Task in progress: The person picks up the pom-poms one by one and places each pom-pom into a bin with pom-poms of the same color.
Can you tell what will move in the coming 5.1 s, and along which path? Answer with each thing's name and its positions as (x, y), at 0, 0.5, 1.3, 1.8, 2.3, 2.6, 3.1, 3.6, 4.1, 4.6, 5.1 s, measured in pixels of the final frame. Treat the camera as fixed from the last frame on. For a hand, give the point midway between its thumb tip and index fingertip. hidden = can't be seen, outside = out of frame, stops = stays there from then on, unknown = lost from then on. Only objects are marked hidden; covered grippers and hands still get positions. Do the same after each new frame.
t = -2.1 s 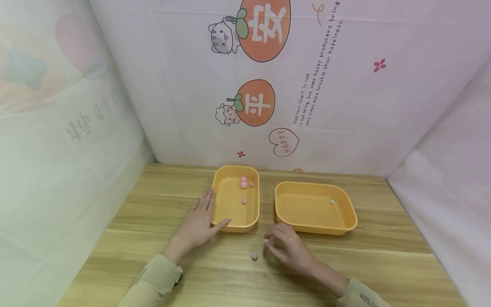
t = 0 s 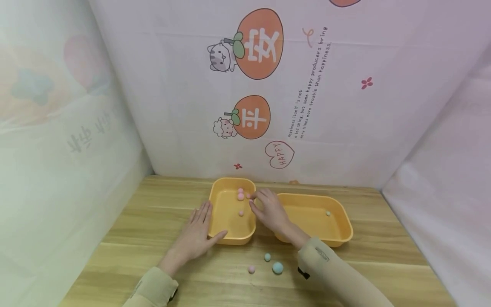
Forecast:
small pink pom-pom: (251, 201) (244, 197) (239, 196) (231, 194) stops
right hand: (255, 202) (249, 197) (246, 192) (246, 201) (251, 216) (251, 224) (254, 243) (253, 259) (250, 268) (253, 269) (258, 265)

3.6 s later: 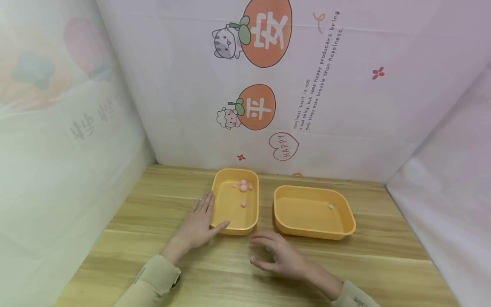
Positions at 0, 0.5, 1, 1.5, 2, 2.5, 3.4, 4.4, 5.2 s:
medium pink pom-pom: (252, 258) (252, 258) (254, 261) (259, 256) (261, 247) (262, 237) (255, 210) (243, 192) (221, 197)
right hand: (256, 252) (253, 261) (256, 261) (261, 258) (264, 250) (264, 238) (258, 211) (247, 192) (267, 195)

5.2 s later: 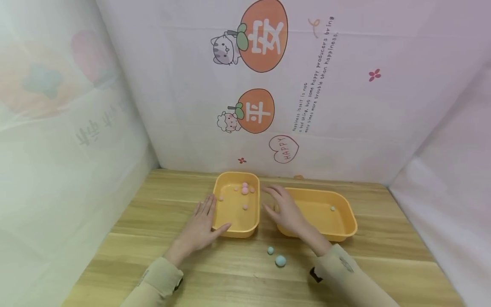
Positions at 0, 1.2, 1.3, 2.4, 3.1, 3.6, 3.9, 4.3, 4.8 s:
right hand: (267, 196) (344, 210) stops

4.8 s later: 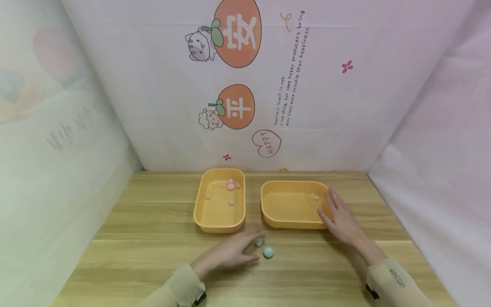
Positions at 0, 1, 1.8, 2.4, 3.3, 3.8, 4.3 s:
medium light blue pom-pom: (259, 242) (257, 243) (262, 247) (264, 245) (269, 228) (273, 217) (278, 211)
left hand: (267, 245) (265, 248) (270, 250) (272, 248) (277, 229) (281, 218) (286, 212)

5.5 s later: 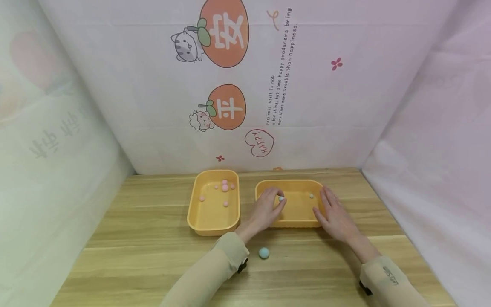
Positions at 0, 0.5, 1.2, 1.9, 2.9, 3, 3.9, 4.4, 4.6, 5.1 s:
large light blue pom-pom: (264, 252) (264, 252) (264, 252) (264, 252) (264, 252) (264, 252) (264, 252) (264, 251) (263, 249) (266, 243)
left hand: (290, 199) (292, 196) (288, 204) (281, 213) (275, 237) (274, 238) (273, 250) (272, 252) (272, 251) (275, 244)

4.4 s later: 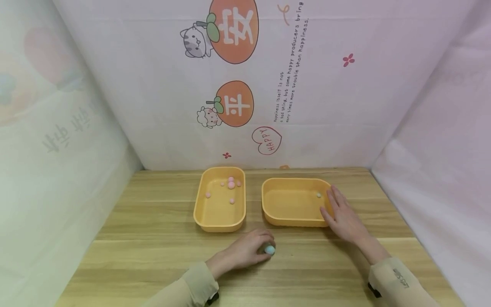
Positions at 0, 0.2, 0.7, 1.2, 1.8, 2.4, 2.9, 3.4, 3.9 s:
large light blue pom-pom: (270, 250) (269, 247) (272, 241) (277, 231) (279, 222) (279, 212) (286, 209) (290, 206) (292, 202)
left hand: (278, 251) (278, 250) (281, 243) (287, 232) (287, 223) (289, 214) (294, 210) (298, 207) (301, 204)

